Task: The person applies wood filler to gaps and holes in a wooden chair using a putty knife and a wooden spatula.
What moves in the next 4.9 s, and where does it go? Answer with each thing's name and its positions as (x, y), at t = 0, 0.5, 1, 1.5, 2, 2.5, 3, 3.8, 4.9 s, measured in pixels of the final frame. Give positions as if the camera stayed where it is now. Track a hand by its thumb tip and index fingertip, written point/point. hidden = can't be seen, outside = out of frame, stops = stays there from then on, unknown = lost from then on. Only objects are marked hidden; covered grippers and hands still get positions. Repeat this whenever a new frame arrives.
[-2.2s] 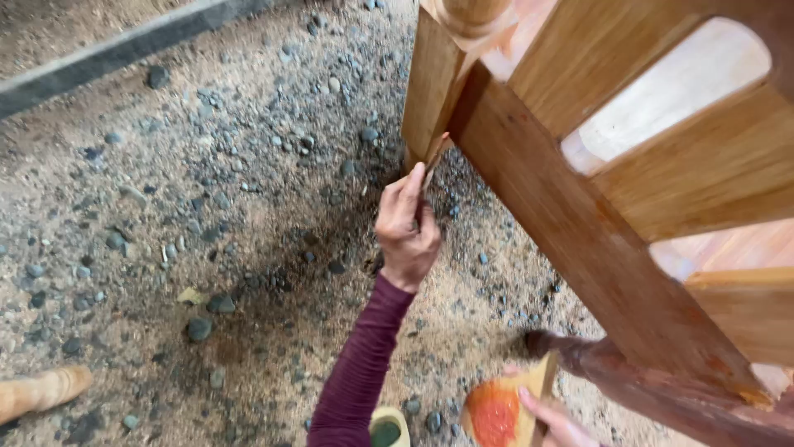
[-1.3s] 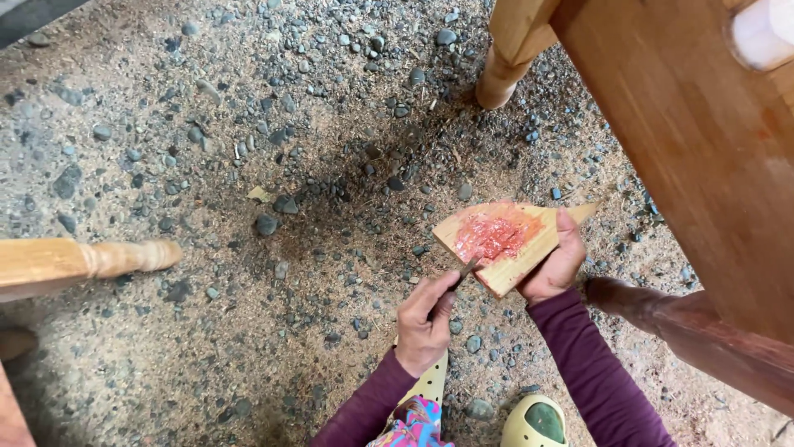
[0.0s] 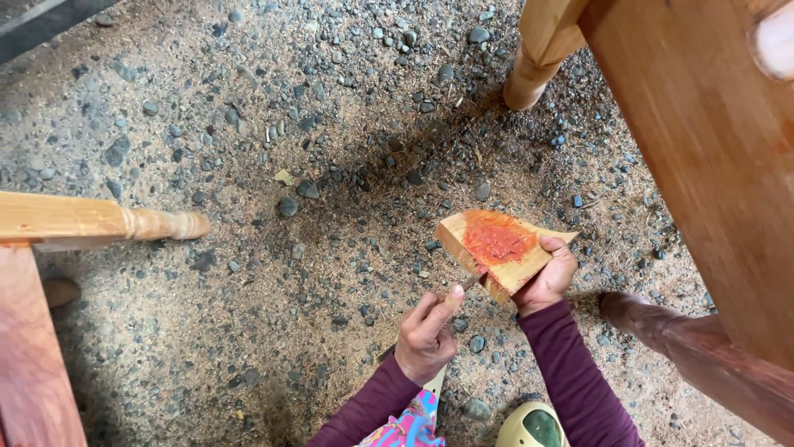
black-handled chisel-like putty knife: (437, 317) (419, 306) (425, 307) (426, 310) (404, 301) (417, 310) (417, 309) (368, 266) (381, 263)
wooden block with orange-red filler: (499, 248) (507, 242) (500, 245) (500, 247) (509, 243) (502, 248) (502, 249) (531, 233) (511, 233)
left hand: (439, 322)/(460, 288) (439, 295)/(442, 271) (441, 295)/(445, 272) (440, 301)/(443, 279) (428, 293)/(435, 265) (428, 312)/(442, 277) (429, 310)/(443, 278) (423, 257)/(422, 259) (428, 269)/(425, 271)
right hand: (544, 238)/(518, 218) (558, 227)/(539, 207) (549, 238)/(529, 216) (546, 237)/(525, 217) (562, 234)/(549, 209) (554, 242)/(537, 216) (550, 242)/(529, 219) (560, 230)/(550, 194) (534, 231)/(534, 193)

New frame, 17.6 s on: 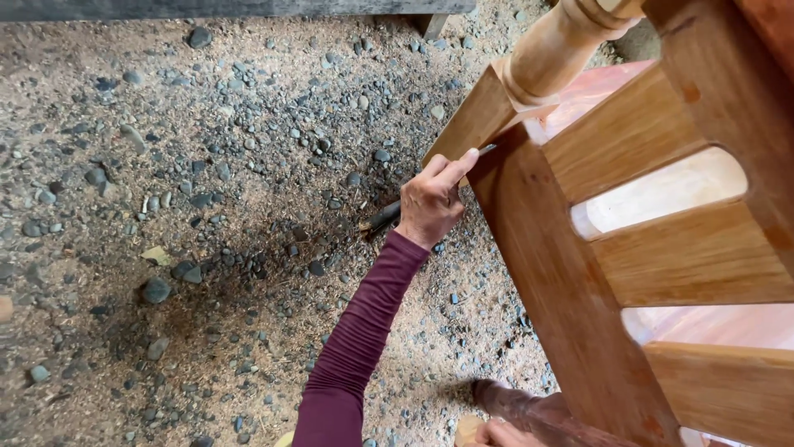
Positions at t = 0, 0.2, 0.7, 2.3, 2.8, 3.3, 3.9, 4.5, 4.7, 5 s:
black-handled chisel-like putty knife: (426, 190) (422, 196) (426, 187) (403, 228) (383, 269) (393, 276) (423, 227) (445, 207) (445, 207) (438, 208)
wooden block with orange-red filler: (470, 433) (467, 430) (473, 431) hidden hidden hidden (452, 427) (453, 417) stops
left hand: (448, 182)/(472, 149) (446, 190)/(469, 155) (452, 180)/(478, 148) (427, 208)/(432, 186) (377, 235)/(384, 233) (415, 244)/(419, 234) (428, 230)/(440, 200) (450, 214)/(468, 177) stops

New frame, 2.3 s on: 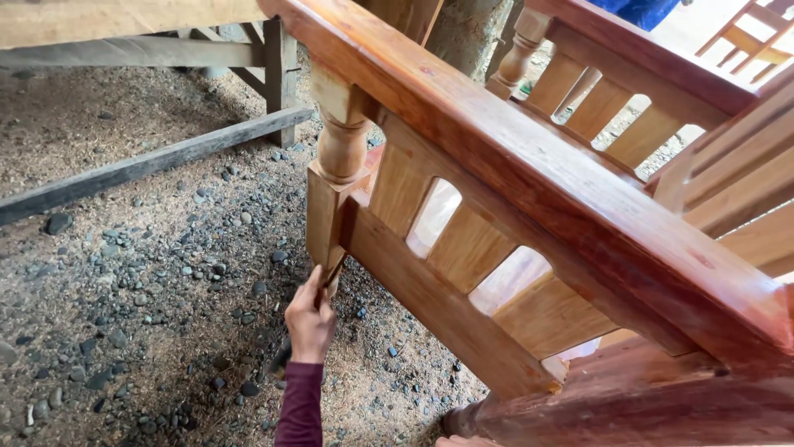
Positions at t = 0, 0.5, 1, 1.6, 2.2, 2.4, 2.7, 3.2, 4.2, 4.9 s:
black-handled chisel-like putty knife: (308, 317) (315, 358) (316, 364) (322, 309) (331, 283) (334, 282) (332, 285) (324, 295) (336, 281) (334, 282)
left hand: (322, 289)/(319, 269) (296, 330)/(303, 325) (323, 325)/(328, 314) (329, 309)/(326, 279) (340, 287)/(335, 253) (342, 286)/(338, 253) (343, 286)/(339, 251) (334, 288)/(331, 260) (352, 271)/(342, 247) (347, 270)/(339, 249)

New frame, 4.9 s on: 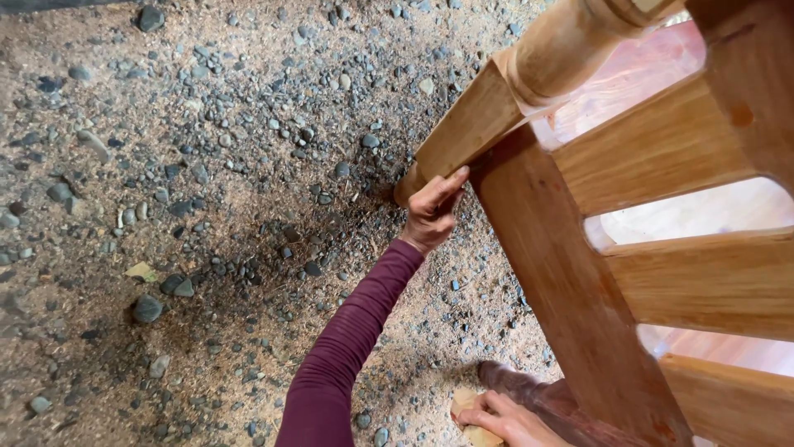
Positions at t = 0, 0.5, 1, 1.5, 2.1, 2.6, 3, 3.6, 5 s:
black-handled chisel-like putty knife: (442, 206) (428, 206) (421, 207) (428, 205) (417, 186) (423, 188) (409, 198) (437, 204) (418, 202)
left hand: (459, 197)/(466, 172) (439, 206)/(458, 172) (437, 207)/(460, 166) (444, 201)/(469, 166) (444, 180)/(475, 146) (449, 181)/(478, 146) (431, 191)/(463, 159) (445, 204)/(456, 172) (438, 198)/(463, 165)

